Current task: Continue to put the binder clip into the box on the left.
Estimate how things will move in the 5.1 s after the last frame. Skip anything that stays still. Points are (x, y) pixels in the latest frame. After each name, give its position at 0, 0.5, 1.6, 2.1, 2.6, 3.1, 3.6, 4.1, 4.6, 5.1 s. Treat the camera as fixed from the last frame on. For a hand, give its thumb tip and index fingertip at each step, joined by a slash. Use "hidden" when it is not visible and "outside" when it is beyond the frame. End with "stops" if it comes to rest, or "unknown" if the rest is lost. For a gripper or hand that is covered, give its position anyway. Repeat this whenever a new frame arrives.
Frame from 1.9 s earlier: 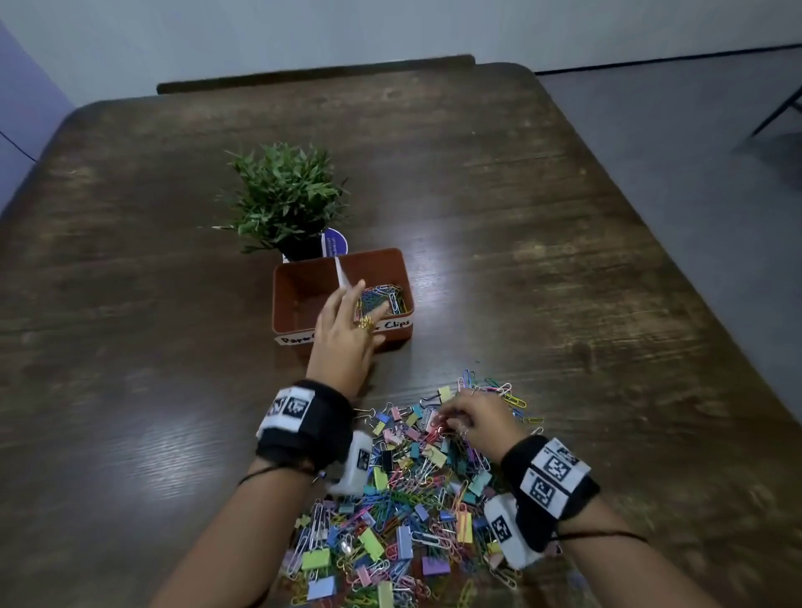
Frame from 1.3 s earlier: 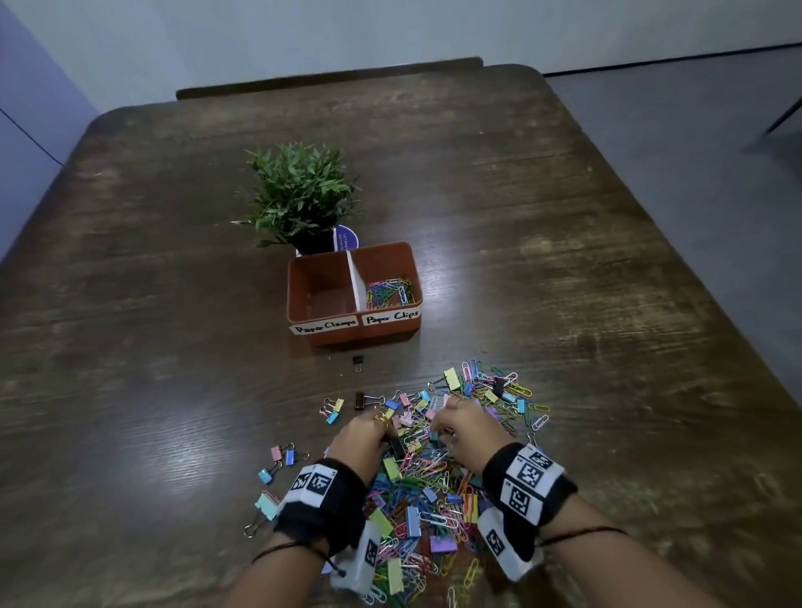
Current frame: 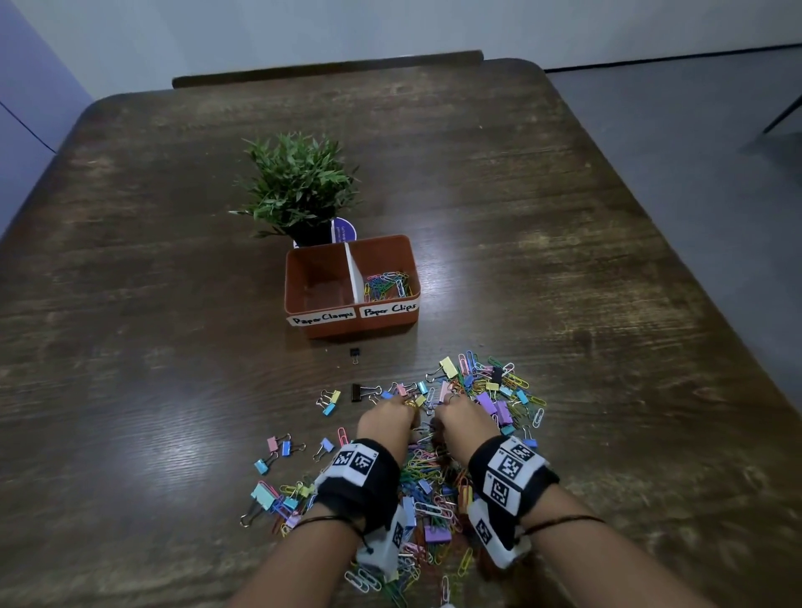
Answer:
left hand: (414, 424)/(411, 415) (415, 431)/(403, 426) (377, 384)/(389, 382) (373, 280)/(375, 283) (403, 401)/(408, 394) (408, 444)/(396, 437) (403, 427)/(396, 428) (369, 287)/(366, 288) (342, 331)/(364, 283) (342, 349)/(361, 313)
right hand: (448, 422)/(438, 414) (466, 419)/(452, 420) (427, 366)/(422, 358) (435, 428)/(440, 419) (442, 427)/(438, 412) (442, 418)/(432, 414) (426, 429)/(416, 415) (435, 432)/(429, 416) (413, 320)/(404, 321) (394, 291)/(377, 270)

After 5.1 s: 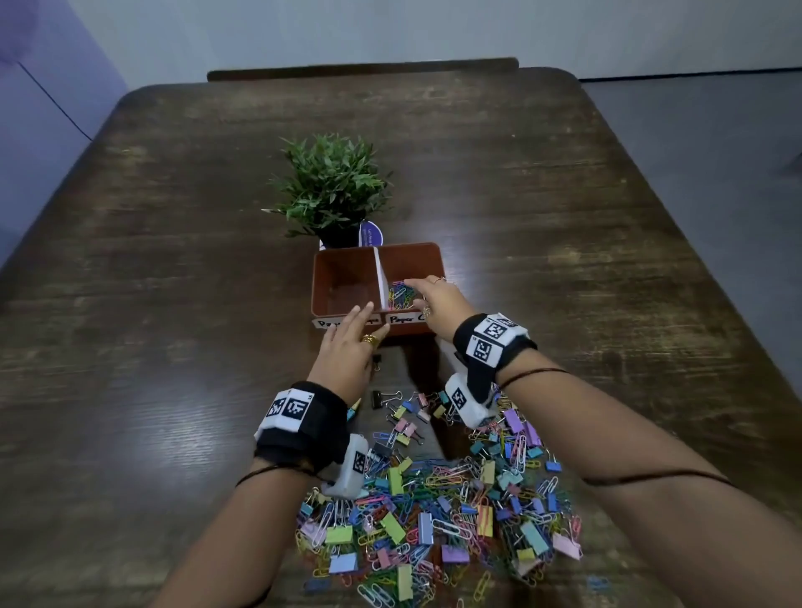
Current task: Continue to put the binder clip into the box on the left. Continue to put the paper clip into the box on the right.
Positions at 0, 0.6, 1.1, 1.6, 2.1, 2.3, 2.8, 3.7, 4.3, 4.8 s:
left hand: (368, 356)/(389, 320) (403, 428)/(422, 403) (398, 447)/(385, 425) (396, 439)/(391, 437) (381, 452)/(390, 443) (380, 450)/(392, 443) (382, 433)/(385, 430) (391, 322)/(426, 282) (346, 450)/(349, 426) (353, 520)/(337, 505)
right hand: (423, 301)/(407, 277) (447, 416)/(441, 398) (429, 426)/(431, 403) (454, 418)/(440, 415) (429, 440)/(438, 432) (441, 441)/(442, 443) (431, 453)/(419, 438) (454, 426)/(443, 425) (405, 312)/(405, 286) (381, 506)/(376, 498)

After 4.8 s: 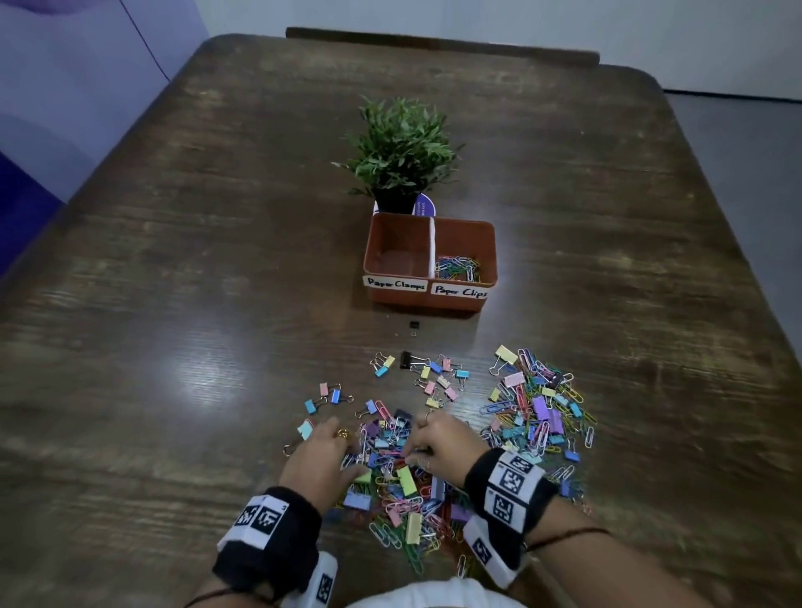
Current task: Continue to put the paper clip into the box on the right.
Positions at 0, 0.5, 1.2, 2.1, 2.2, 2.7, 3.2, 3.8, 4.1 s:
left hand: (375, 463)/(361, 448) (362, 445)/(351, 442) (359, 408)/(363, 405) (437, 270)/(450, 258) (415, 298)/(426, 289) (375, 398)/(379, 389) (384, 411)/(375, 405) (398, 433)/(396, 425) (399, 440)/(387, 435)
right hand: (403, 456)/(399, 449) (408, 432)/(408, 427) (432, 384)/(426, 388) (483, 294)/(476, 284) (471, 320)/(464, 311) (407, 408)/(395, 396) (416, 397)/(415, 395) (434, 420)/(426, 411) (437, 419)/(433, 414)

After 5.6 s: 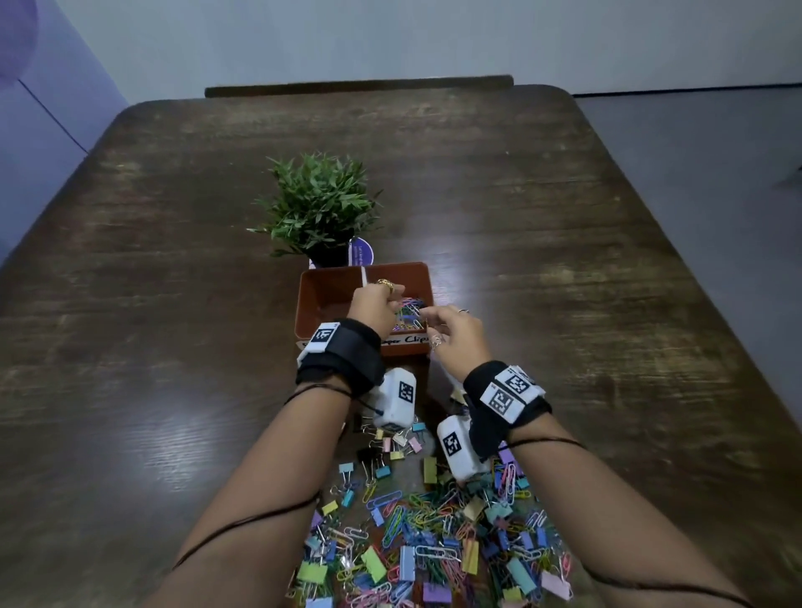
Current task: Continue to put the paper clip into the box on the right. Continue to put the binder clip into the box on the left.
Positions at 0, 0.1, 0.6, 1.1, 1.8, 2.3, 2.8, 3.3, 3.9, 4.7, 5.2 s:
bunch of colored paper clips: hidden hidden hidden hidden hidden hidden hidden hidden (450, 482) (427, 497) (433, 494)
left hand: (389, 300)/(398, 292) (389, 308)/(400, 290) (395, 506)/(395, 491) (397, 511)/(385, 492) (383, 408)/(383, 410) (400, 299)/(391, 280) (425, 503)/(420, 469) (420, 509)/(429, 485) (420, 514)/(412, 502) (394, 511)/(382, 504) (366, 492)/(386, 501)
right hand: (433, 332)/(420, 313) (433, 337)/(422, 314) (433, 499)/(422, 490) (430, 495)/(434, 483) (427, 362)/(426, 364) (409, 320)/(407, 293) (446, 504)/(436, 491) (456, 500)/(450, 489) (458, 485)/(452, 484) (439, 496)/(432, 492) (446, 504)/(425, 483)

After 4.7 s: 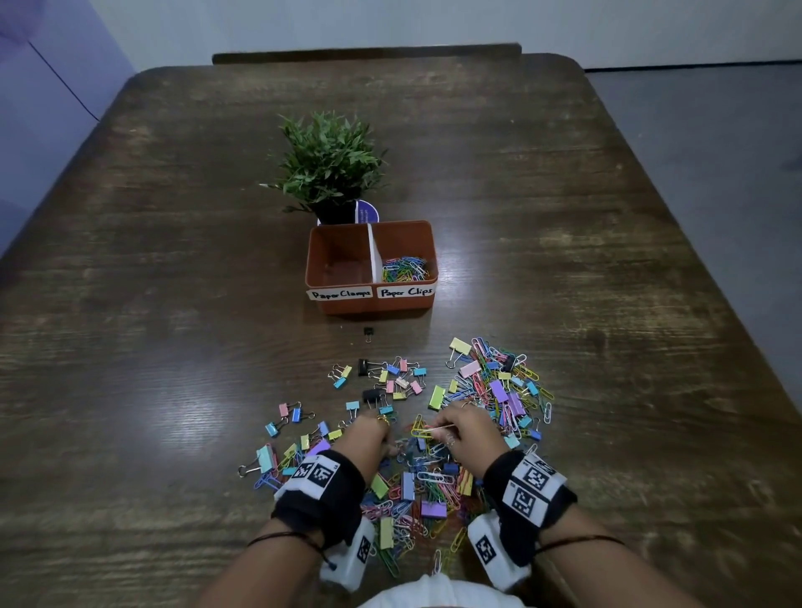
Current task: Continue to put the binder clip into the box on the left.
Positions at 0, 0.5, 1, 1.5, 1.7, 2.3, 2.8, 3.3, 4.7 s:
bunch of colored paper clips: (426, 430) (431, 429) (442, 411) (438, 409) (419, 408) (423, 404) (442, 336) (409, 242) hidden
left hand: (396, 441)/(385, 437) (371, 425)/(389, 431) (376, 409)/(390, 405) (364, 415)/(377, 398) (382, 408)/(388, 379) (370, 411)/(383, 398) (372, 334)/(392, 330) (381, 205)/(403, 228) (398, 433)/(395, 415)
right hand: (437, 429)/(431, 426) (443, 437)/(424, 420) (436, 417)/(429, 405) (435, 413)/(421, 411) (414, 416)/(401, 413) (420, 409)/(409, 403) (440, 338)/(428, 335) (419, 255)/(416, 233) (429, 437)/(432, 431)

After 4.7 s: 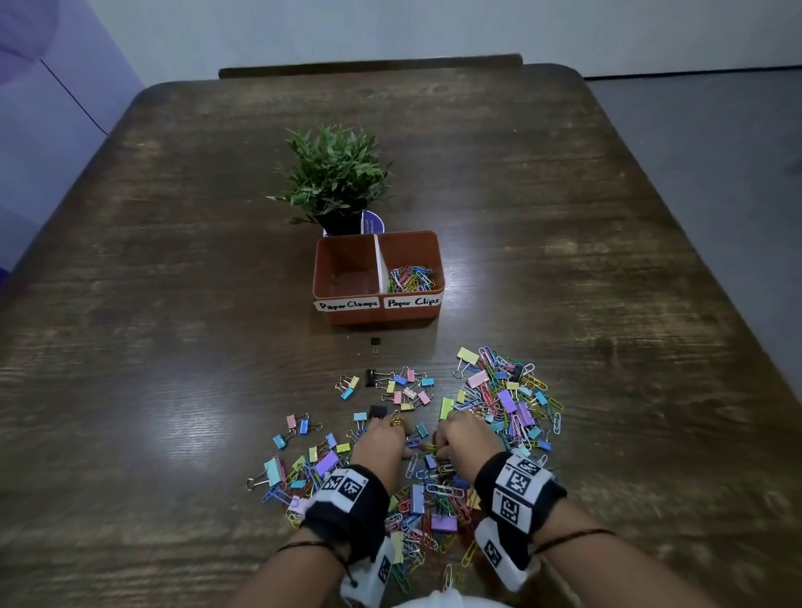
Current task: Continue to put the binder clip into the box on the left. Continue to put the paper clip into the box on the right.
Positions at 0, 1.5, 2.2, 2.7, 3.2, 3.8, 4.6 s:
left hand: (406, 444)/(403, 426) (416, 277)/(417, 266) (387, 461)/(384, 436) (406, 406)/(400, 393) (385, 421)/(387, 406) (382, 446)/(379, 427) (396, 456)/(380, 424)
right hand: (438, 448)/(441, 442) (440, 322)/(434, 309) (426, 445)/(418, 438) (437, 395)/(427, 385) (428, 372)/(412, 354) (445, 364)/(440, 359) (422, 370)/(423, 367)

